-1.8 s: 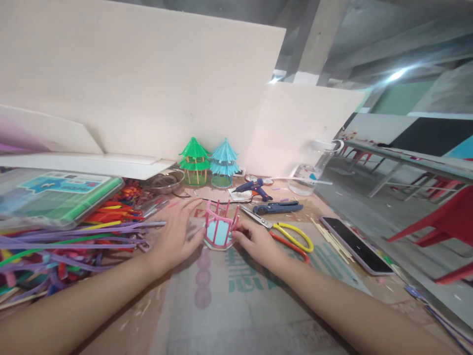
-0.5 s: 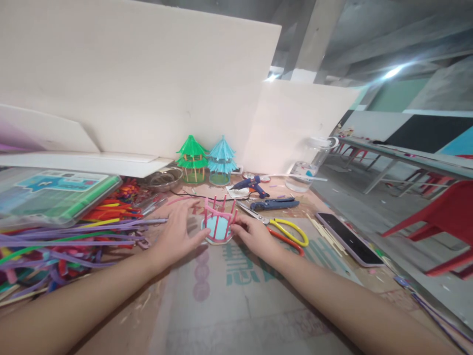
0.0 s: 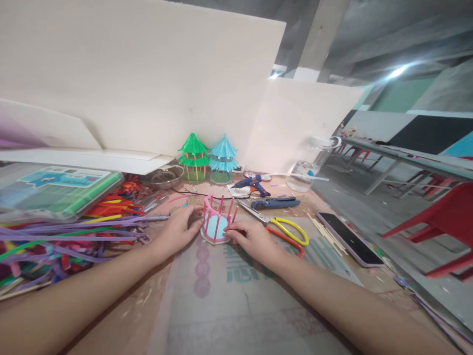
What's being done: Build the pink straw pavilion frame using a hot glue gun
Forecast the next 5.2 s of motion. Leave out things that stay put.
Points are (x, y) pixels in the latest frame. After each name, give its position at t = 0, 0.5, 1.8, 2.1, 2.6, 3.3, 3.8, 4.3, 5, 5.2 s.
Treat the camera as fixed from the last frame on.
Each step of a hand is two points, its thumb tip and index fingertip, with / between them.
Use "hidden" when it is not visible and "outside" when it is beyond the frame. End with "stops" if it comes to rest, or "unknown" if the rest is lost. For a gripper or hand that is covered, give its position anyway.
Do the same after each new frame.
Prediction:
long pink pipe cleaner: (173, 199) (173, 199) (173, 199) (173, 199) (173, 199) (173, 199) (173, 199) (190, 174) (224, 120) (331, 151)
left hand: (201, 220)/(204, 211) (211, 234)/(211, 214) (206, 228)/(205, 224) (201, 228)/(207, 218) (207, 229)/(207, 222) (195, 219)/(201, 216) (197, 216)/(200, 214) (184, 199)/(181, 193) (180, 153)/(180, 158) (224, 183)/(221, 193)
right hand: (226, 232)/(222, 237) (228, 226)/(225, 230) (259, 203)/(256, 206) (251, 206)/(252, 213) (245, 216)/(243, 220) (243, 216)/(241, 221) (242, 216)/(241, 220) (243, 217)/(241, 220) (254, 189)/(244, 190) (251, 165)/(232, 162)

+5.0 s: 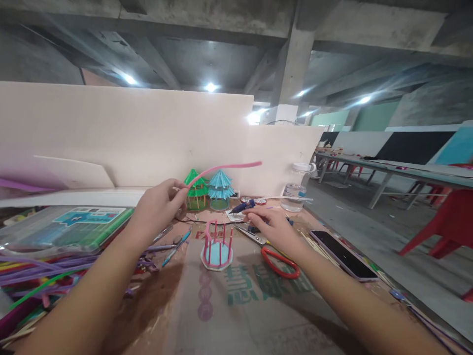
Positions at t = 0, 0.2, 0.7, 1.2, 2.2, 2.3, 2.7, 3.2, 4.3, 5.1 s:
long pink pipe cleaner: (218, 167) (275, 192) (251, 239) (230, 217) (221, 232) (221, 233) (221, 236) stops
left hand: (187, 191)/(187, 193) (219, 212)/(218, 220) (203, 208)/(204, 212) (220, 216)/(221, 221) (210, 235)/(214, 235) (211, 235)/(214, 236) (213, 235)/(214, 238) (213, 236)/(213, 238) (218, 234)/(218, 238) (215, 235)/(217, 239)
right hand: (247, 214)/(240, 216) (235, 200)/(225, 196) (288, 193)/(269, 182) (232, 217)/(221, 220) (229, 227)/(226, 230) (230, 228)/(222, 233) (234, 227)/(226, 234) (229, 233)/(225, 237) stops

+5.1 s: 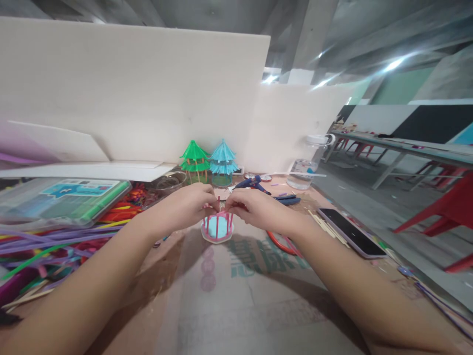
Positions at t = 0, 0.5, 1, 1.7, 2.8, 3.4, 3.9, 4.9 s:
long pink pipe cleaner: (224, 212) (223, 212) (225, 213) (226, 213) (226, 212) (228, 208) (230, 193) (240, 165)
left hand: (215, 210)/(218, 215) (215, 209)/(217, 214) (223, 212)/(221, 214) (222, 210)/(226, 216) (224, 211)/(225, 216) (224, 209)/(226, 211) (227, 196)/(232, 202) (207, 163)/(206, 169)
right hand: (230, 209)/(224, 215) (231, 210)/(225, 217) (225, 216)/(226, 219) (228, 215)/(225, 217) (232, 213)/(227, 213) (230, 210)/(230, 210) (233, 195)/(233, 196) (276, 212)/(269, 200)

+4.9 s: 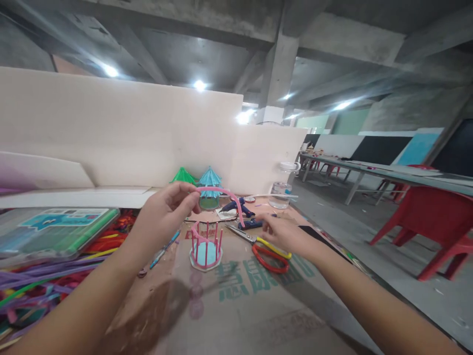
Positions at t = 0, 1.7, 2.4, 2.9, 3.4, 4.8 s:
long pink pipe cleaner: (226, 192) (222, 192) (233, 213) (227, 211) (217, 220) (217, 220)
scissors with red and yellow handles: (258, 244) hidden (233, 237) (236, 236) (248, 224) (243, 250)
left hand: (199, 194)/(198, 199) (195, 190)/(191, 198) (215, 211)/(209, 221) (215, 210)/(209, 220) (198, 198)/(194, 206) (194, 197)/(194, 203)

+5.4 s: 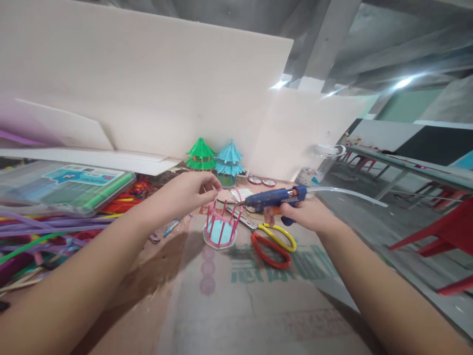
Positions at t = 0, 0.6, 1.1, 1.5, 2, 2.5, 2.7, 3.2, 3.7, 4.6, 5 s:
short pink pipe cleaner piece: (219, 190) hidden hidden hidden hidden hidden hidden hidden hidden hidden (221, 202)
dark blue hot glue gun: (276, 198) (265, 212) (264, 211) (263, 211) (263, 212) (264, 212) (264, 211) (265, 211) (277, 206) (277, 207) (277, 177)
left hand: (219, 192)/(218, 194) (220, 212)/(225, 218) (220, 215)/(223, 223) (218, 215)/(222, 221) (219, 216)/(223, 222) (218, 216)/(223, 222) (218, 216)/(223, 221) (219, 215)/(224, 221) (217, 214)/(221, 220) (216, 214)/(221, 221) (217, 199)/(219, 204)
right hand: (269, 208)/(270, 222) (257, 219)/(258, 221) (254, 220)/(255, 220) (256, 218)/(255, 219) (254, 219)/(254, 220) (255, 218)/(256, 220) (255, 219)/(254, 220) (256, 220)/(258, 221) (268, 211)/(284, 227) (267, 212)/(280, 226) (265, 182)/(261, 194)

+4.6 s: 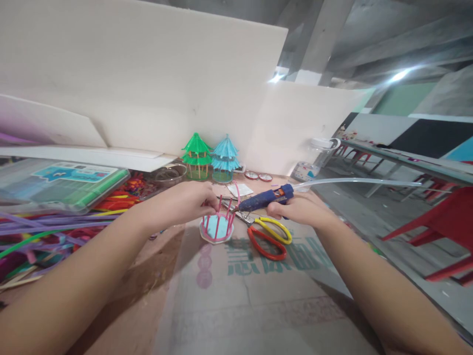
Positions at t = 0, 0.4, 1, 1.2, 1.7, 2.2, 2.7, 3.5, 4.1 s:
short pink pipe cleaner piece: hidden (217, 197) (217, 185) (217, 186) (226, 194) (224, 208) (222, 210) stops
dark blue hot glue gun: (268, 198) (269, 169) (254, 179) stops
left hand: (211, 210)/(216, 216) (212, 194)/(215, 199) (214, 186)/(210, 191) (216, 186)/(209, 193) (227, 198)/(218, 206) (218, 203)/(219, 206) (216, 210)/(215, 213) stops
right hand: (262, 205)/(275, 219) (260, 177)/(257, 189) (253, 186)/(256, 187) (259, 190)/(262, 191) (233, 191)/(229, 194) (232, 206)/(229, 213) (229, 211)/(225, 217) (224, 215)/(224, 221) (226, 214)/(225, 220)

